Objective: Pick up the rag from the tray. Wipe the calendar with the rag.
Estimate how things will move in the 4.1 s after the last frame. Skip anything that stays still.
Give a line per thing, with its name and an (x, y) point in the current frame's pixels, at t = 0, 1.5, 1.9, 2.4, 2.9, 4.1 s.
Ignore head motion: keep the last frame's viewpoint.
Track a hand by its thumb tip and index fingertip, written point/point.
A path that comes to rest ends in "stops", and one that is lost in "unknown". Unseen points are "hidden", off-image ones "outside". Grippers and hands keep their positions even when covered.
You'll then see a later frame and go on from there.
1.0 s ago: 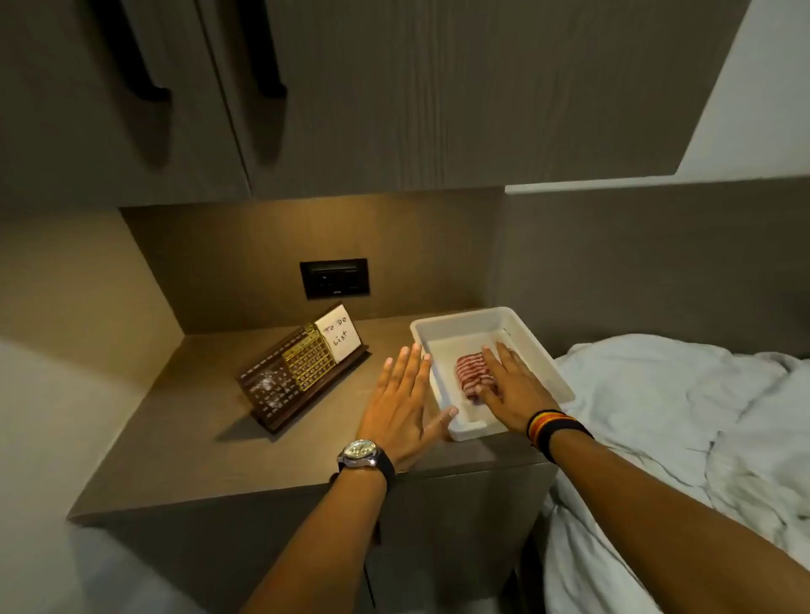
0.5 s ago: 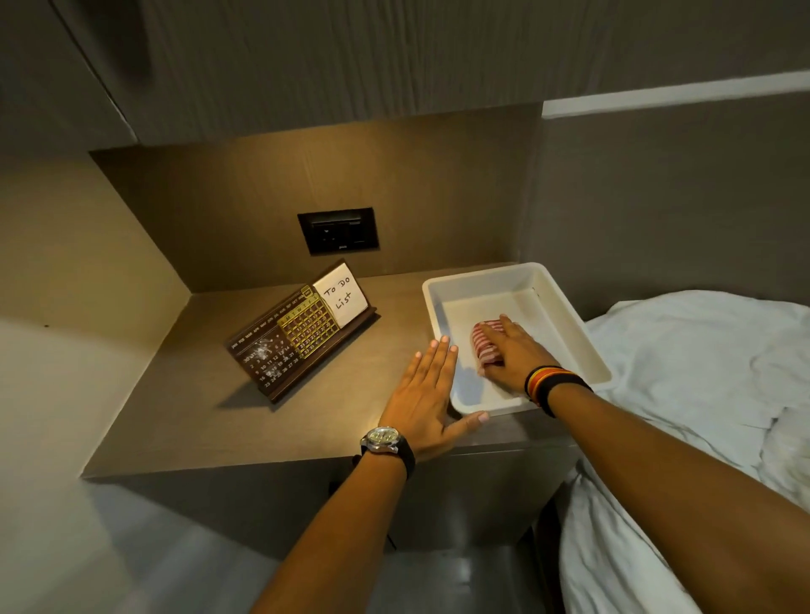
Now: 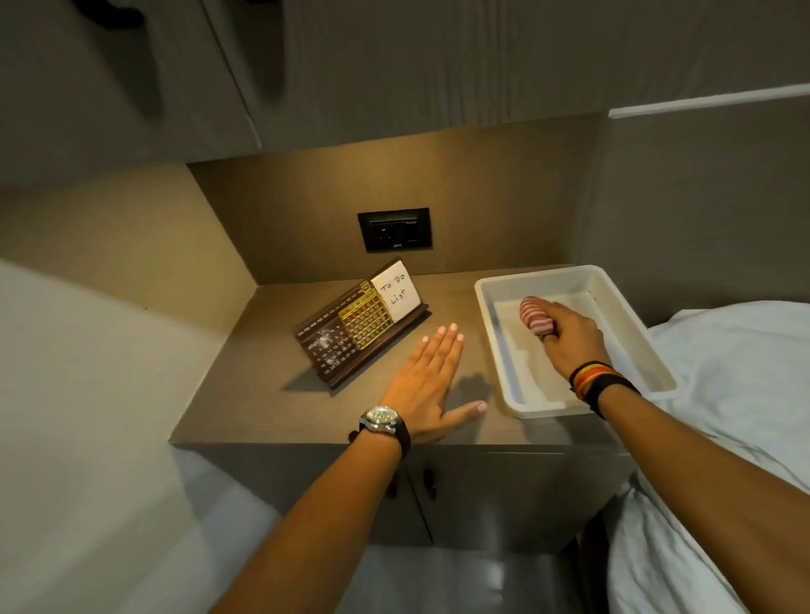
red and white striped rag: (537, 317) (352, 340) (336, 349) (342, 331) (356, 342) (348, 329)
left hand: (483, 399)/(458, 333) (325, 370)/(334, 288) (328, 370)/(335, 288) (334, 371)/(337, 290) stops
right hand: (543, 321)/(535, 302) (357, 355)/(363, 319) (344, 356)/(349, 320) (349, 342)/(352, 308) (353, 359)/(358, 327) (351, 350)/(350, 313)

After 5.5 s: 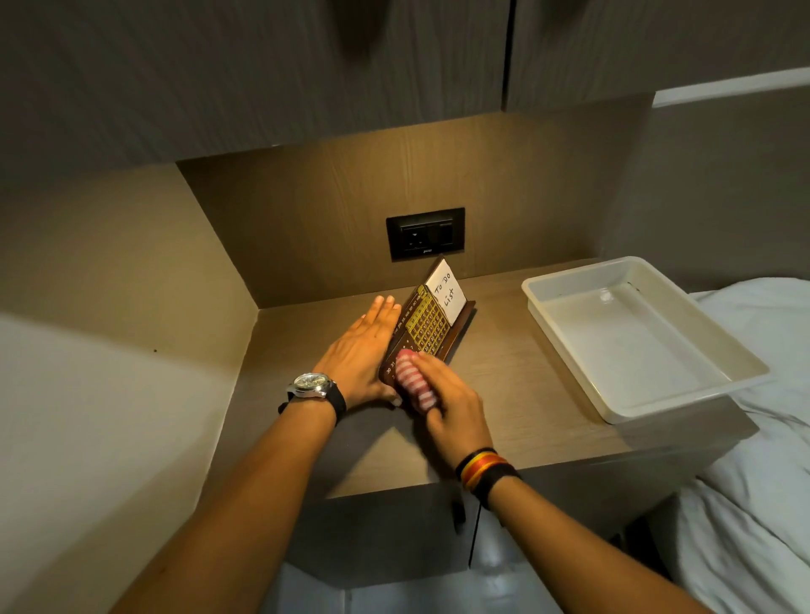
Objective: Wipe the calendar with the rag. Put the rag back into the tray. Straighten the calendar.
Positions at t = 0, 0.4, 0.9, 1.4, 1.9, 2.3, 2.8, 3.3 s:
red and white striped rag: (414, 380) (426, 380) (587, 299) (607, 345) (613, 333) stops
left hand: (404, 396)/(393, 299) (403, 399)/(395, 301) (550, 348)/(506, 293) (631, 374)/(569, 331) (498, 377)/(427, 362) (438, 365)/(371, 375) (358, 335)/(335, 346) (354, 328)/(336, 333)
right hand: (428, 390)/(418, 347) (438, 382)/(429, 343) (608, 307)/(593, 276) (604, 371)/(594, 322) (501, 284)/(499, 254) (467, 296)/(465, 275) (476, 336)/(471, 315) (477, 351)/(480, 324)

